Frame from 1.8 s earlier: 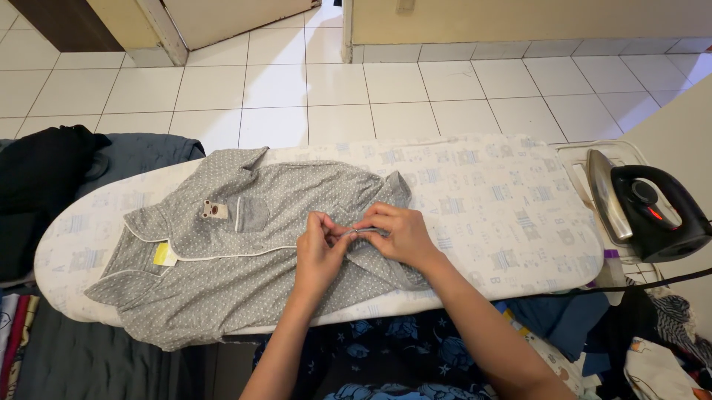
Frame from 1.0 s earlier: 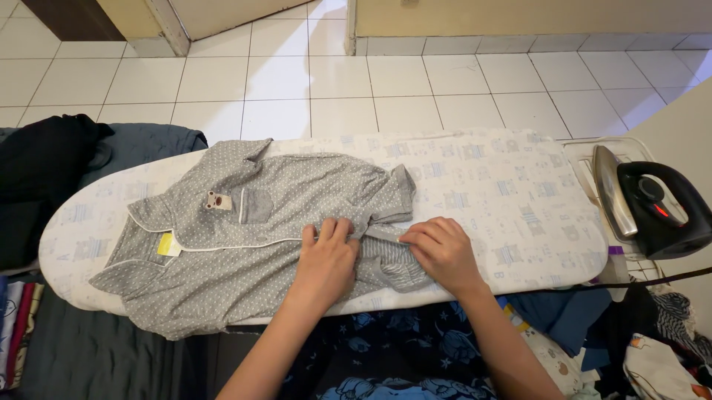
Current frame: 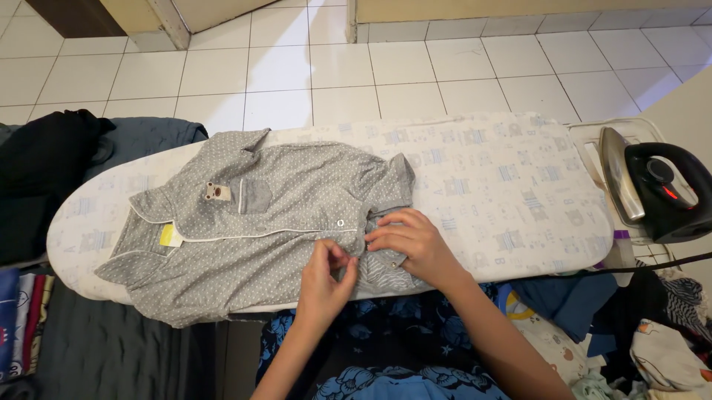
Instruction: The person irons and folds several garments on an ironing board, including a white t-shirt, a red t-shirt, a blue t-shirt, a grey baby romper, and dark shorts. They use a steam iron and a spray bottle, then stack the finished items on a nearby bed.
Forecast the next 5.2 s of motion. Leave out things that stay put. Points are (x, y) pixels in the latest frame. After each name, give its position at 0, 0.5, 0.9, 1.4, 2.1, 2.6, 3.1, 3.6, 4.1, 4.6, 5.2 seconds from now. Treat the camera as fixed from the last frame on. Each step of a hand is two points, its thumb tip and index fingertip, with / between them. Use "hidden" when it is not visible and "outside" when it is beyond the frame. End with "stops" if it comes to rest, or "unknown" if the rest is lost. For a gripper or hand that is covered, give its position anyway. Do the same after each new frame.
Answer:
grey polka-dot baby romper: (269, 227) (268, 226) (268, 227) (268, 228) (266, 227) (268, 227) (268, 227) (266, 227) (279, 227) (298, 278) (329, 25)
left hand: (354, 261)/(340, 255) (362, 258)/(356, 252) (372, 250)/(369, 243) (370, 248)/(367, 241) (373, 262)/(354, 236) (390, 254)/(391, 238) (393, 259)/(396, 244) (385, 260)/(381, 228) (173, 291)/(159, 299) outside/(16, 229) outside/(105, 4)
right hand: (398, 250)/(375, 247) (399, 250)/(378, 245) (390, 248)/(386, 240) (392, 243)/(373, 233) (421, 248)/(414, 240) (408, 250)/(410, 240) (404, 249)/(406, 239) (412, 216)/(416, 205) (427, 257)/(427, 253) outside (665, 52)/(689, 53)

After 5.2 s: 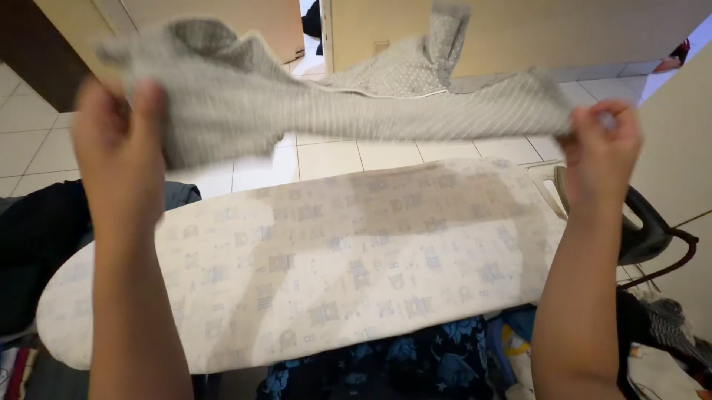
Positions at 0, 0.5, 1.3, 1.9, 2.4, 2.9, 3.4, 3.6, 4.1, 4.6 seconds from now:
grey polka-dot baby romper: (323, 106) (352, 251) (357, 246) (362, 249) stops
clear spray bottle with purple nozzle: (593, 280) (593, 280) (593, 280) (593, 280) (593, 280) (593, 280) (593, 280) (593, 280) (593, 280) (602, 305)
left hand: (155, 90)/(153, 100) (254, 331)/(239, 325) (347, 195)/(338, 173) (335, 173)/(331, 177) (334, 170)/(341, 153) (359, 201)/(346, 173) (310, 255)/(287, 230) (276, 261)/(245, 240) (289, 352)/(246, 320) (288, 339)/(270, 307)
right hand: (579, 113)/(596, 113) (507, 278)/(513, 269) (465, 194)/(469, 181) (471, 185)/(468, 160) (469, 190)/(471, 156) (447, 196)/(464, 175) (584, 296)/(615, 298) (584, 293)/(617, 308) (589, 304)/(593, 297) (598, 287)/(619, 283)

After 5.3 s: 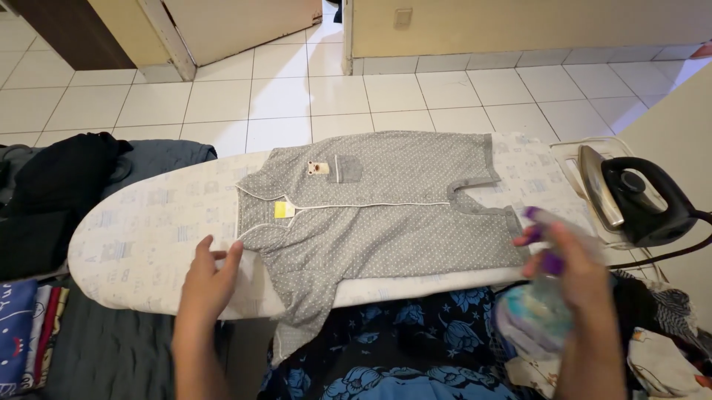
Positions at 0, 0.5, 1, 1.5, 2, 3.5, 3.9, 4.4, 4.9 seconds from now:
grey polka-dot baby romper: (373, 213) (378, 210) (375, 211) (373, 209) (376, 208) (373, 205) (363, 209) (357, 213) (369, 207)
black steam iron: (636, 199) (636, 199) (636, 199) (636, 199) (642, 194) (342, 233) (422, 238) (440, 245) (374, 248)
clear spray bottle with purple nozzle: (542, 294) (462, 308) (563, 349) (601, 277) (612, 261) stops
left hand: (239, 246)/(207, 238) (253, 237)/(251, 226) (257, 219)/(248, 218) (270, 220)/(231, 211) (265, 225)/(234, 211) (239, 217)/(233, 221) (243, 215)/(235, 220) (233, 217)/(229, 222) (239, 221)/(223, 223)
right hand: (556, 227)/(533, 219) (437, 261)/(418, 256) (559, 286)/(540, 288) (622, 255)/(635, 266) (658, 217)/(675, 209) (314, 229)/(351, 216) (399, 227)/(432, 220) (420, 238)/(450, 229) (355, 249)/(384, 238)

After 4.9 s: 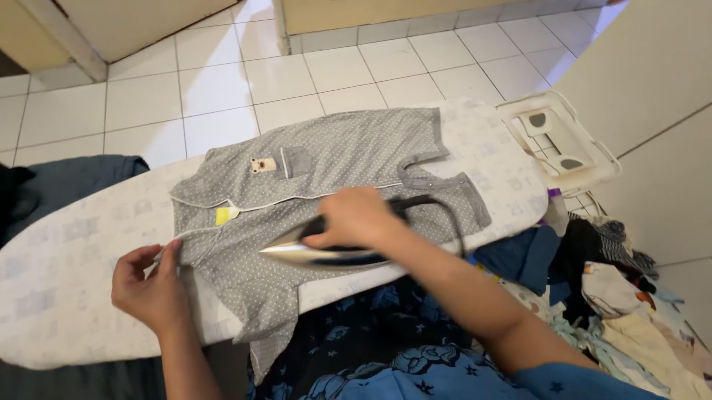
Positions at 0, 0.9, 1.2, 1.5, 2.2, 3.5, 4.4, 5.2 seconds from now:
grey polka-dot baby romper: (317, 200) (320, 195) (322, 193) (324, 192) (319, 209) (316, 207) (325, 202) (325, 240)
black steam iron: (332, 240) (280, 246) (282, 250) (302, 238) (447, 227) (440, 197) (508, 148) (493, 146)
left hand: (176, 244)/(157, 251) (169, 242)/(151, 251) (163, 242)/(148, 252) (164, 242)/(147, 252) (177, 245)/(168, 248) (241, 252)/(158, 249) (212, 255)/(157, 231) (183, 255)/(169, 238)
right hand: (309, 247)/(338, 228) (249, 259)/(281, 227) (251, 261)/(277, 230) (266, 240)/(298, 219) (421, 214)/(450, 205) (421, 193)/(437, 172) (421, 191)/(436, 177) (478, 125)/(516, 117)

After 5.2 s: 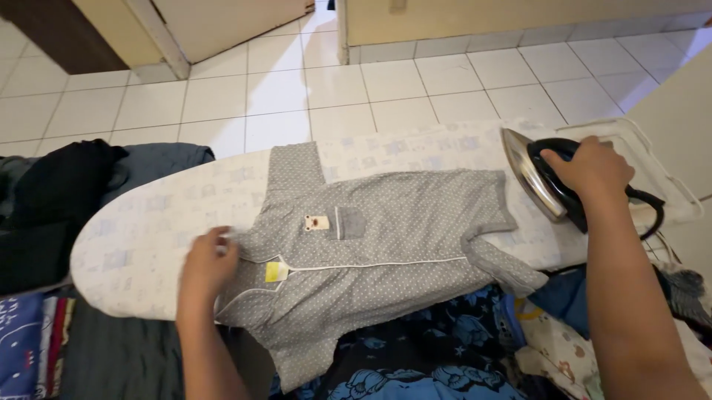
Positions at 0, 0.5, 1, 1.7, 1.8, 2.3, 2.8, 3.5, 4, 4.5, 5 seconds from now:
grey polka-dot baby romper: (367, 250) (360, 250) (357, 254) (354, 260) (355, 259) (357, 257) (355, 263) (369, 252) (369, 252) (374, 250) (388, 231)
black steam iron: (556, 180) (433, 195) (447, 192) (409, 210) (374, 213) (315, 204) (402, 226) (517, 211) (575, 174) stops
left hand: (238, 241)/(229, 224) (235, 243)/(226, 221) (222, 245)/(205, 229) (209, 236)/(197, 230) (212, 237)/(187, 230) (212, 240)/(171, 230) (214, 241)/(172, 232) (236, 245)/(210, 221) (361, 243)/(355, 211) (261, 225)/(237, 214) (174, 193)/(181, 200)
right hand: (542, 156)/(586, 153) (416, 201)/(438, 184) (411, 197)/(451, 188) (394, 186)/(425, 199) (355, 190)/(385, 208) (289, 182)/(302, 192) (380, 212)/(407, 221) (497, 187)/(517, 200) (564, 124)/(571, 137) (497, 219)/(510, 225) (605, 165)/(612, 162)

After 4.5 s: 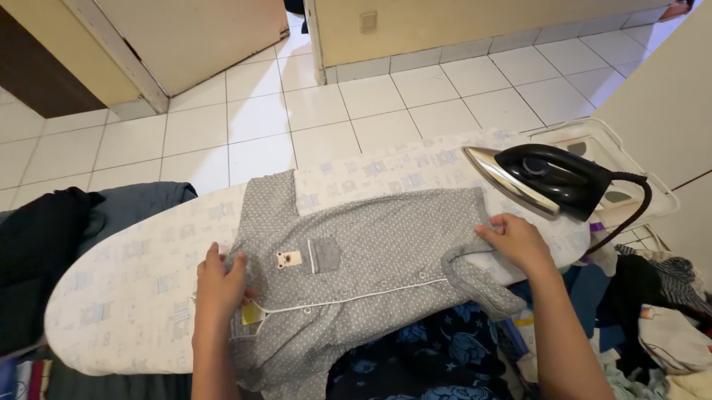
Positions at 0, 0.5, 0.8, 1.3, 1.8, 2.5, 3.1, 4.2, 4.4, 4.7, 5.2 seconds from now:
grey polka-dot baby romper: (354, 272) (354, 258) (305, 162) (320, 166) (337, 258) (352, 257) (337, 258) (347, 259) stops
left hand: (239, 257)/(215, 248) (136, 240)/(145, 245) (9, 52)/(31, 39) (169, 233)/(164, 244) (239, 341)/(221, 331) (256, 308)/(240, 291) (228, 269)/(208, 241) (231, 206)/(240, 206) (227, 208)/(231, 206) (249, 204)/(246, 204) (234, 199)/(243, 199)
right hand: (476, 227)/(491, 231) (567, 167)/(574, 164) (577, 50)/(599, 13) (523, 170)/(521, 163) (495, 264)/(503, 247) (280, 214)/(273, 190) (412, 219)/(388, 203) (423, 197)/(419, 177) (437, 193)/(460, 180) (424, 195)/(409, 172) (449, 172)/(439, 165)

